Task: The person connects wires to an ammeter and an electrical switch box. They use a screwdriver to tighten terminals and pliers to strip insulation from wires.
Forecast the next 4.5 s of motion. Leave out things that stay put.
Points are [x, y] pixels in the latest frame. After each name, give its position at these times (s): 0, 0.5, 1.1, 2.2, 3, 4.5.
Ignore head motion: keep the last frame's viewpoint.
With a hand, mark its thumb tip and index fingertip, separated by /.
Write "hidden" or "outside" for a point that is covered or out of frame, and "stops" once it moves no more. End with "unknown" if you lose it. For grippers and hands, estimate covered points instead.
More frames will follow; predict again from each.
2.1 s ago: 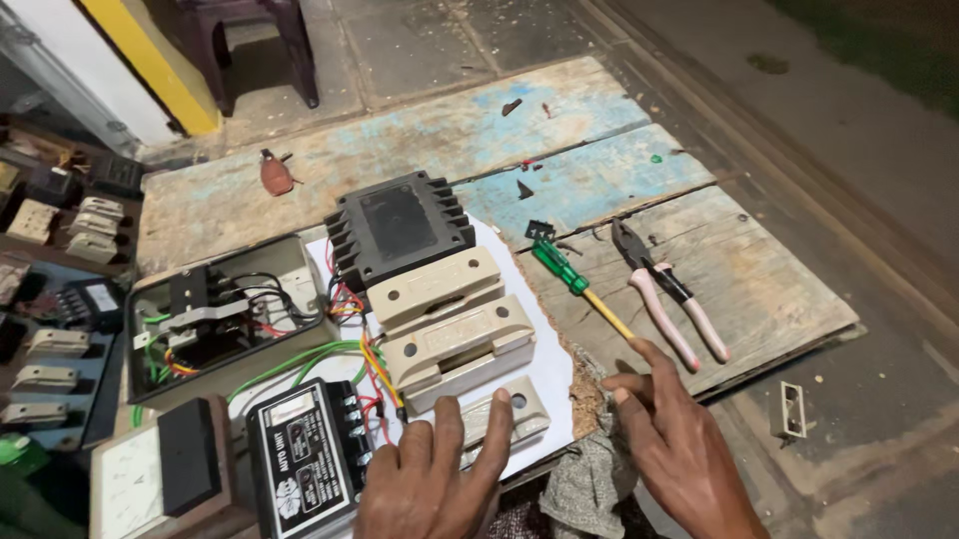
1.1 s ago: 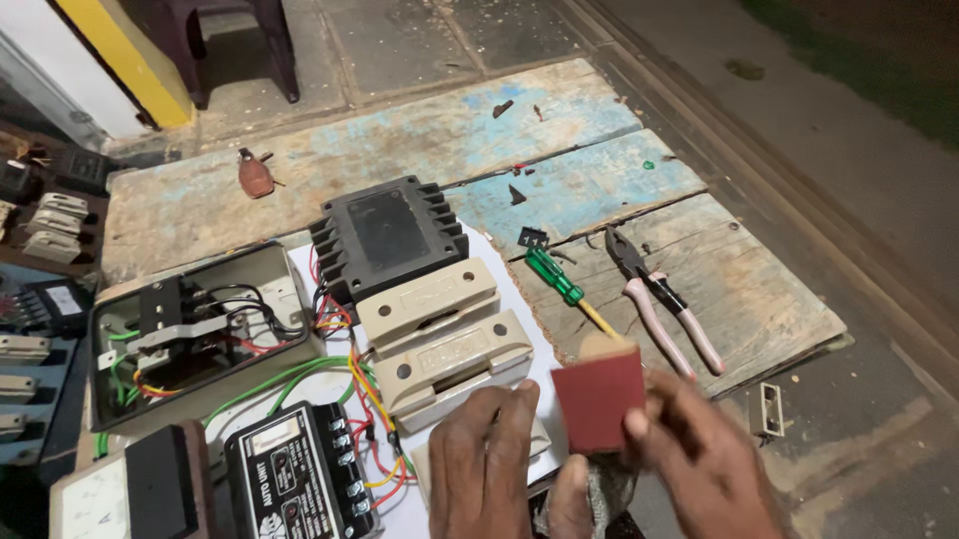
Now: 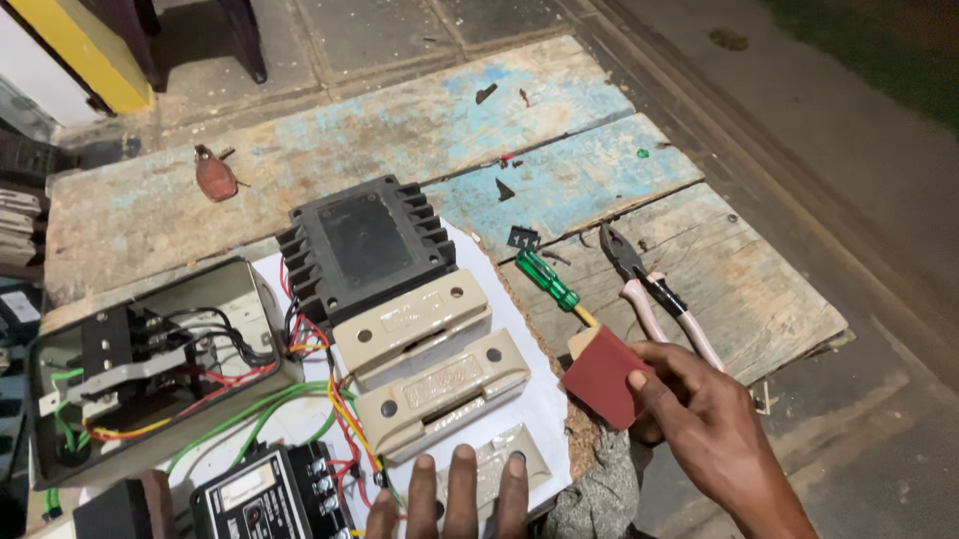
dark red sandpaper piece: [605, 376] [629, 449] outside outside outside outside
left hand: [516, 496]/[510, 464] [459, 531]/[466, 510] outside outside outside unknown
right hand: [630, 373]/[630, 353] [666, 478]/[657, 449] outside outside outside [596, 342]/[601, 332]

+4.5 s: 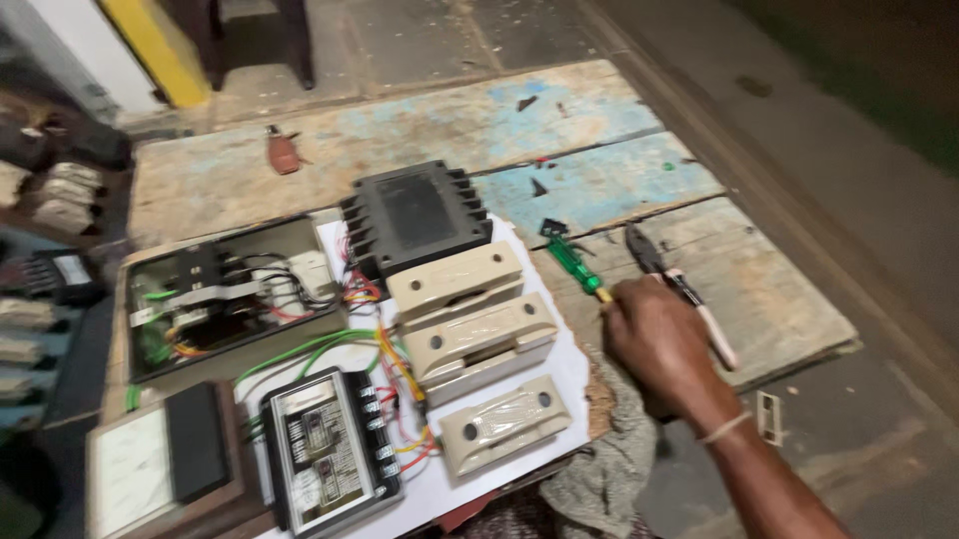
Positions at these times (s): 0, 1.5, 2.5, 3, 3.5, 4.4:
green-handled screwdriver with yellow shaft: [602, 295] [439, 326] [421, 337] [388, 382] [320, 448] [261, 510]
right hand: [618, 306]/[623, 300] [425, 371]/[418, 343] [404, 384]/[402, 356] [375, 442]/[364, 416] [290, 507]/[287, 420] [195, 446]/[221, 524]

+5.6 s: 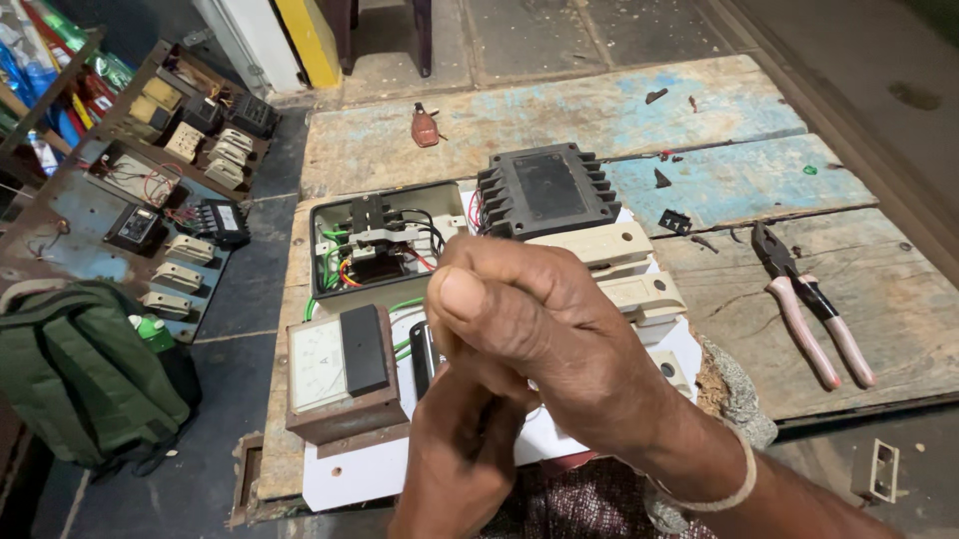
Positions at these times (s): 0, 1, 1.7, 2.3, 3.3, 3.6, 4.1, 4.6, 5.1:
green-handled screwdriver with yellow shaft: hidden [507, 327] [550, 322] [531, 300] [524, 340] [533, 339] [409, 353] [431, 369] [487, 382]
red and yellow wire pair: [539, 399] [539, 399] [539, 399] [539, 399] [539, 399] [539, 399] [527, 392] [545, 345] [542, 340]
left hand: [519, 403]/[516, 389] [508, 376]/[518, 356] [457, 404]/[465, 376] [477, 392]/[485, 345] [521, 382]/[533, 362] [517, 389]/[534, 374] [442, 383]/[441, 371] [438, 401]/[429, 380] [484, 415]/[475, 395]
right hand: [475, 291]/[467, 366] [475, 228]/[472, 323] [582, 191]/[554, 277] [505, 193]/[484, 307] [502, 217]/[475, 306] [557, 196]/[477, 293] [553, 421]/[529, 391] [559, 382]/[552, 362] [574, 373]/[570, 355]

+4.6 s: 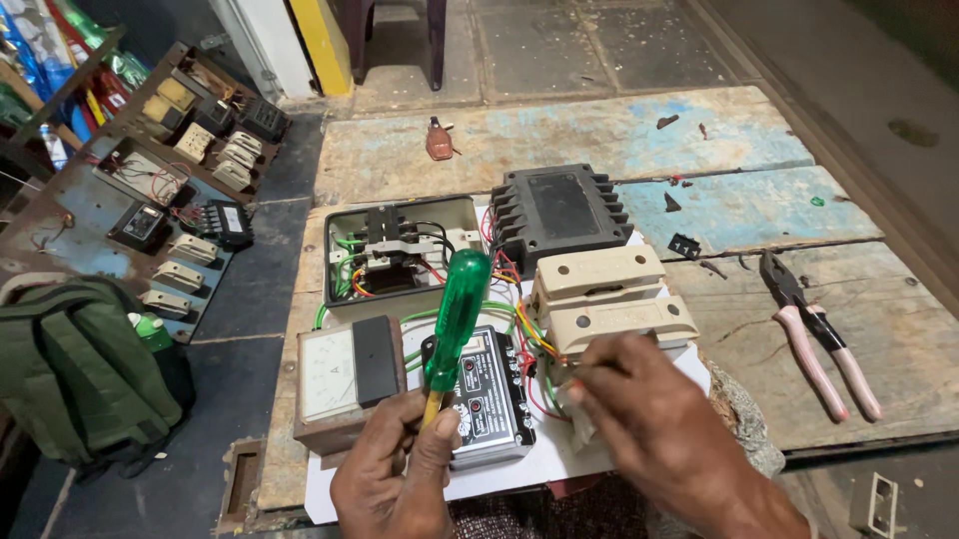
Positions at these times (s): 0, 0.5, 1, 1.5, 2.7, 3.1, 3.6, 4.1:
green-handled screwdriver with yellow shaft: [439, 383] [494, 398] [631, 412] [760, 328] [708, 329] stops
pink-handled pliers: [809, 326] [809, 326] [809, 326] [809, 326] [876, 256] [798, 332] [712, 334] [688, 317]
red and yellow wire pair: [560, 365] [563, 361] [572, 403] [572, 403] [613, 254] [630, 230] [591, 221] [579, 234]
left hand: [451, 418]/[441, 396] [495, 433]/[485, 412] [623, 451]/[617, 418] [554, 444]/[537, 415] [591, 296]/[590, 291] [596, 290]/[599, 280] [591, 272]/[593, 267] [587, 287]/[592, 273]
right hand: [574, 403]/[566, 382] [589, 395]/[586, 376] [663, 428]/[645, 386] [761, 340]/[767, 331] [895, 320]/[814, 295] [781, 366]/[748, 344] [715, 375]/[720, 333] [703, 380]/[720, 321]

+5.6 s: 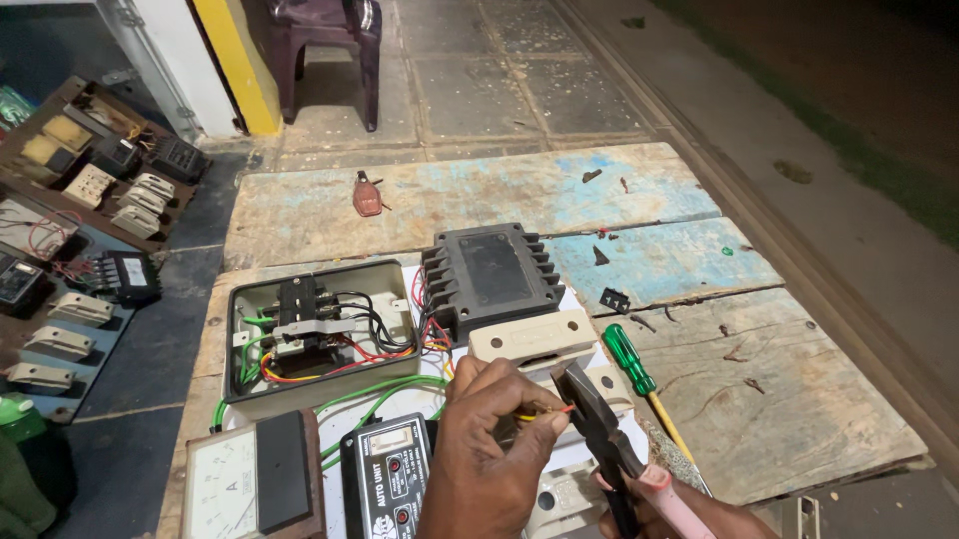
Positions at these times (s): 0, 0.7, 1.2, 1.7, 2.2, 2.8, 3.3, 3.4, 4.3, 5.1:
pink-handled pliers: [626, 466] [629, 472] [625, 476] [620, 481] [626, 483] [621, 489] [722, 441] [718, 449] [669, 382] [643, 367]
red and yellow wire pair: [542, 415] [540, 427] [541, 426] [537, 429] [544, 430] [534, 436] [530, 415] [540, 419] [569, 421] [550, 402]
left hand: [563, 423]/[557, 421] [562, 439]/[554, 438] [564, 438]/[557, 434] [569, 435]/[557, 440] [573, 439]/[560, 441] [558, 447]/[540, 455] [537, 438]/[552, 421] [533, 435]/[557, 420] [565, 435]/[569, 370] [547, 411]/[548, 402]
right hand: [640, 457]/[599, 488] [639, 485]/[624, 485] [643, 478]/[623, 484] [639, 476]/[600, 498] [653, 483]/[607, 499] [634, 487]/[606, 517] [743, 522]/[685, 460] [731, 528]/[685, 471] [612, 442]/[612, 392] [582, 399]/[587, 366]

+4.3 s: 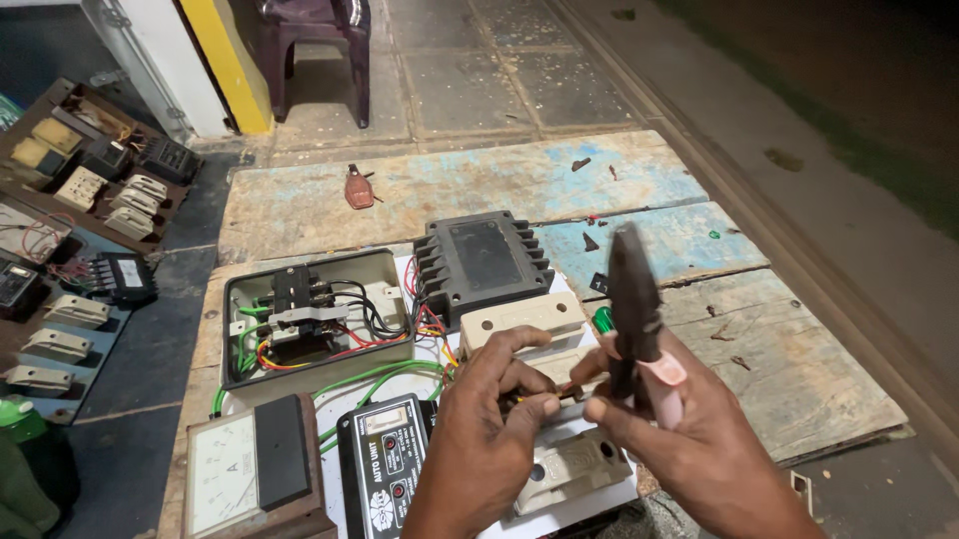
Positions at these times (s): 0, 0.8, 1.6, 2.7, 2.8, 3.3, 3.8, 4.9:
pink-handled pliers: [644, 352] [619, 339] [625, 373] [593, 414] [595, 411] [634, 453] [675, 439] [618, 395]
red and yellow wire pair: [551, 394] [532, 376] [506, 351] [499, 361] [502, 359] [448, 364] [451, 366] [515, 340]
left hand: [547, 406]/[550, 345] [530, 384]/[531, 376] [521, 357]/[517, 367] [519, 369]/[512, 377] [521, 370]/[515, 376] [550, 408]/[552, 403] [549, 396]/[540, 413] [521, 346]/[521, 359]
right hand: [592, 411]/[592, 364] [562, 371]/[567, 341] [635, 474]/[611, 393] [594, 486]/[602, 421] [589, 483]/[595, 408] [639, 472]/[624, 463] [670, 483]/[665, 440] [634, 474]/[619, 394]

